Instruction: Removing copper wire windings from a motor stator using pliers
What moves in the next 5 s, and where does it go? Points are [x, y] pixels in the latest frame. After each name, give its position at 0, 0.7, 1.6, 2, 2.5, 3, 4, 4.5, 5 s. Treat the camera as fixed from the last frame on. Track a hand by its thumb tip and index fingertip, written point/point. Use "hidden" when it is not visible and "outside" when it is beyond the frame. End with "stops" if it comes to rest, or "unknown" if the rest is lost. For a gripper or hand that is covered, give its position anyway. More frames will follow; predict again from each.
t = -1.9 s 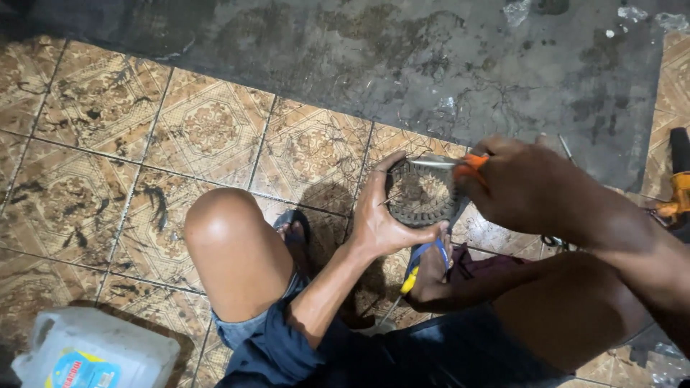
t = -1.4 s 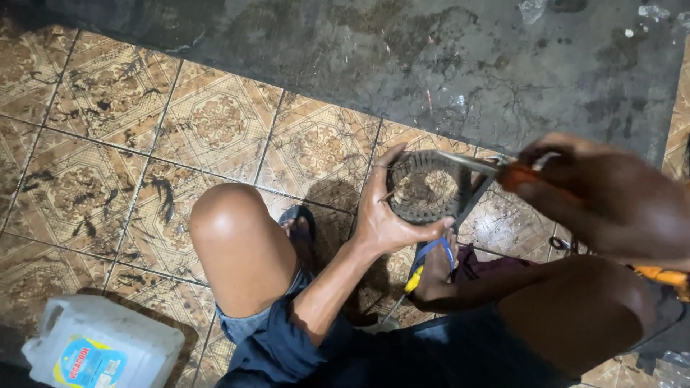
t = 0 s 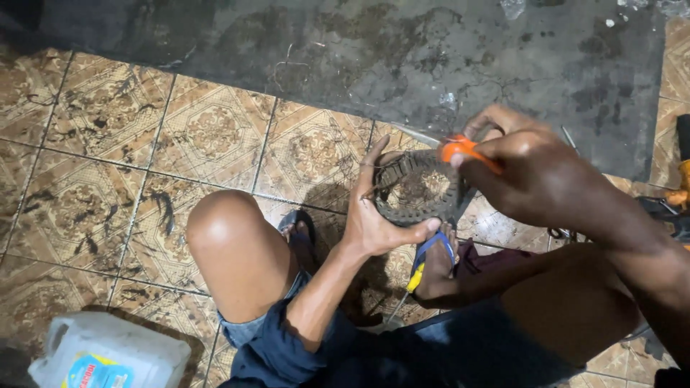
ring-shaped metal motor stator: [416, 188] [427, 199] [454, 235] [463, 223] [458, 242] [407, 188] [398, 180] [390, 171] [391, 186]
orange-handled needle-nose pliers: [451, 148] [581, 29] [509, 145] [675, 61] [689, 96] [601, 81] [494, 171] [461, 213] [420, 193]
left hand: [432, 222]/[383, 136] [442, 231]/[398, 144] [476, 261]/[458, 194] [473, 263]/[447, 171] [443, 259]/[454, 190] [367, 193]/[405, 159] [357, 178]/[399, 159] [353, 171]/[376, 157] [370, 185]/[386, 161]
right hand: [454, 170]/[469, 191] [598, 44]/[575, 46] [541, 172]/[520, 210] outside/[669, 73] outside [643, 93]/[605, 79] [517, 194]/[498, 183] [488, 247]/[483, 221] [433, 228]/[430, 216]

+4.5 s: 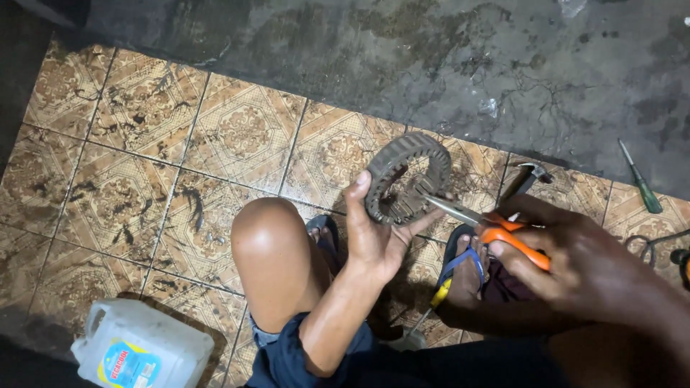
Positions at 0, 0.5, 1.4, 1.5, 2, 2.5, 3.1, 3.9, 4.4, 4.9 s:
ring-shaped metal motor stator: [408, 179] [406, 197] [419, 215] [424, 219] [434, 283] [446, 291] [467, 279] [443, 251] [445, 258] [395, 187]
orange-handled needle-nose pliers: [485, 223] [440, 202] [600, 218] [574, 221] [505, 248] [503, 204] [578, 152] [502, 227] [571, 188] [629, 155]
left hand: [366, 180]/[395, 160] [382, 198]/[403, 168] [380, 219]/[418, 189] [387, 226]/[431, 191] [411, 292]/[433, 228] [438, 323]/[449, 228] [462, 326]/[459, 209] [437, 294]/[434, 196] [430, 298]/[439, 199] [349, 196]/[396, 165]
right hand: [512, 263]/[510, 233] [451, 240]/[450, 226] [641, 244]/[598, 207] [613, 244]/[571, 221] [543, 264]/[527, 261] [531, 227]/[530, 262] [617, 175]/[573, 148] [543, 266]/[514, 241] unknown

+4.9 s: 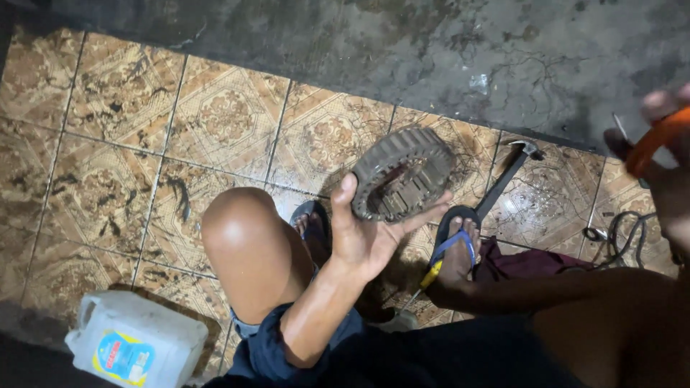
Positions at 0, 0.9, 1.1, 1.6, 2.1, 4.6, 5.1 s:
ring-shaped metal motor stator: [402, 175] [429, 196] [437, 196] [396, 193] [396, 192] [387, 187] [376, 209]
orange-handled needle-nose pliers: [660, 140] [445, 214] [423, 202] [513, 261] [514, 237] hidden hidden
left hand: [354, 185]/[404, 151] [405, 243]/[407, 144] [419, 238]/[415, 151] [324, 228]/[403, 138] [344, 250]/[366, 133] [343, 262]/[363, 118] [337, 262]/[348, 138]
right hand: [640, 142]/[649, 132] [476, 248]/[459, 229] [462, 220]/[437, 207] [549, 274]/[514, 285] [543, 262]/[512, 270] unknown

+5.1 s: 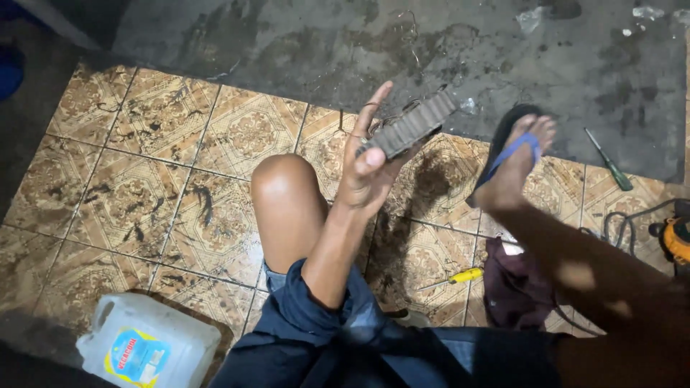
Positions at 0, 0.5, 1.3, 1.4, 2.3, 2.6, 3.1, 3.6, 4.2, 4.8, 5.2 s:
ring-shaped metal motor stator: [409, 126] [393, 118] [416, 131] [419, 127] [400, 112] [392, 105] [407, 120] [415, 120] [416, 124] [413, 126] [415, 146]
orange-handled needle-nose pliers: hidden hidden hidden hidden [466, 193] [472, 191] [467, 190] [462, 184] [460, 184] [463, 197] [493, 182]
left hand: [383, 159]/[384, 84] [357, 138]/[384, 97] [433, 166]/[370, 76] [438, 166]/[376, 74] [373, 128]/[383, 100] [351, 129]/[384, 101] [368, 135]/[400, 108] [381, 132]/[402, 112] [386, 132]/[401, 119] [381, 129]/[407, 124] [381, 127]/[412, 135]
right hand: outside [448, 307]/[433, 280] [641, 196]/[641, 173] unknown

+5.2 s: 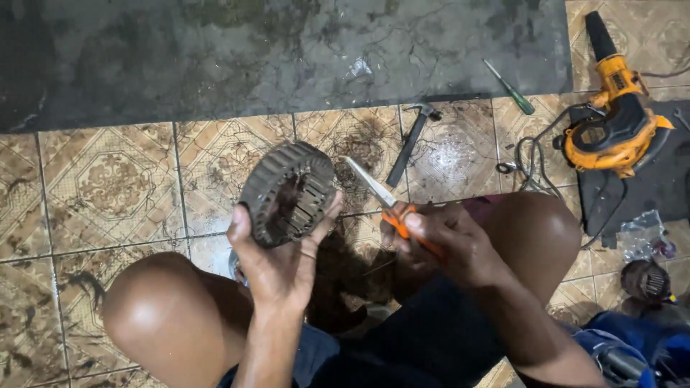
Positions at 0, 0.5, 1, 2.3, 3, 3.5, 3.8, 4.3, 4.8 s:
ring-shaped metal motor stator: [288, 194] [280, 190] [287, 189] [318, 181] [294, 192] [281, 189] [293, 194] [281, 192] [282, 189]
orange-handled needle-nose pliers: [396, 210] [405, 204] [396, 217] [368, 223] [392, 217] [410, 214] [391, 225] [390, 229] [391, 234]
left hand: [224, 203]/[283, 166] [239, 222]/[280, 172] [249, 221]/[282, 177] [297, 215]/[297, 179] [267, 216]/[299, 184] [234, 227]/[279, 173] [247, 226]/[294, 179] [234, 230]/[282, 177] [235, 227]/[281, 177]
right hand: [414, 221]/[433, 262] [435, 216]/[411, 220] [416, 247]/[408, 240] [378, 247]/[376, 234] [409, 231]/[391, 243] [439, 251]/[424, 229] [417, 238]/[405, 258] [407, 253]/[399, 263] [397, 261]/[395, 261]

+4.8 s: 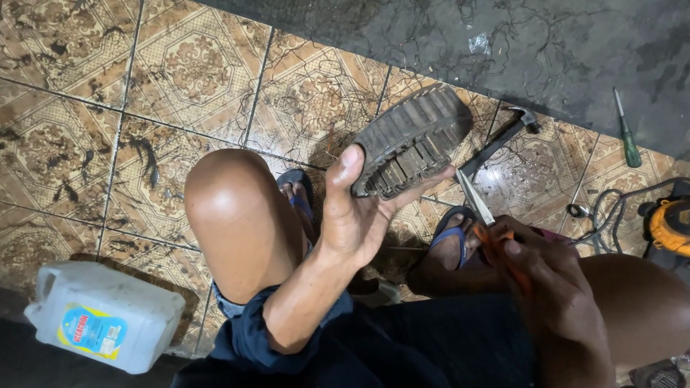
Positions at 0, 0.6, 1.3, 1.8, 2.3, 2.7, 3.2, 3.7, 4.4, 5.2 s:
ring-shaped metal motor stator: [411, 141] [423, 149] [447, 176] [456, 197] [407, 145] [426, 153] [418, 147] [418, 155] [433, 154] [434, 157]
orange-handled needle-nose pliers: [491, 230] [482, 229] [468, 226] [479, 237] [476, 243] [480, 241] [467, 222] [470, 232] [472, 212] [464, 203]
left hand: [359, 161]/[404, 129] [388, 176]/[412, 130] [458, 219]/[418, 129] [453, 251]/[430, 139] [339, 156]/[402, 116] [367, 179]/[422, 137] [370, 179]/[409, 139] [353, 189]/[419, 138] [397, 195]/[410, 133] [380, 179]/[429, 131]
right hand: [486, 259]/[484, 257] [498, 263]/[487, 246] [483, 246]/[480, 231] [491, 262]/[479, 257] [506, 262]/[478, 269] [476, 260]/[468, 262] [466, 252]/[467, 229] [503, 252]/[473, 258] [471, 239]/[469, 217] [500, 223]/[454, 207]

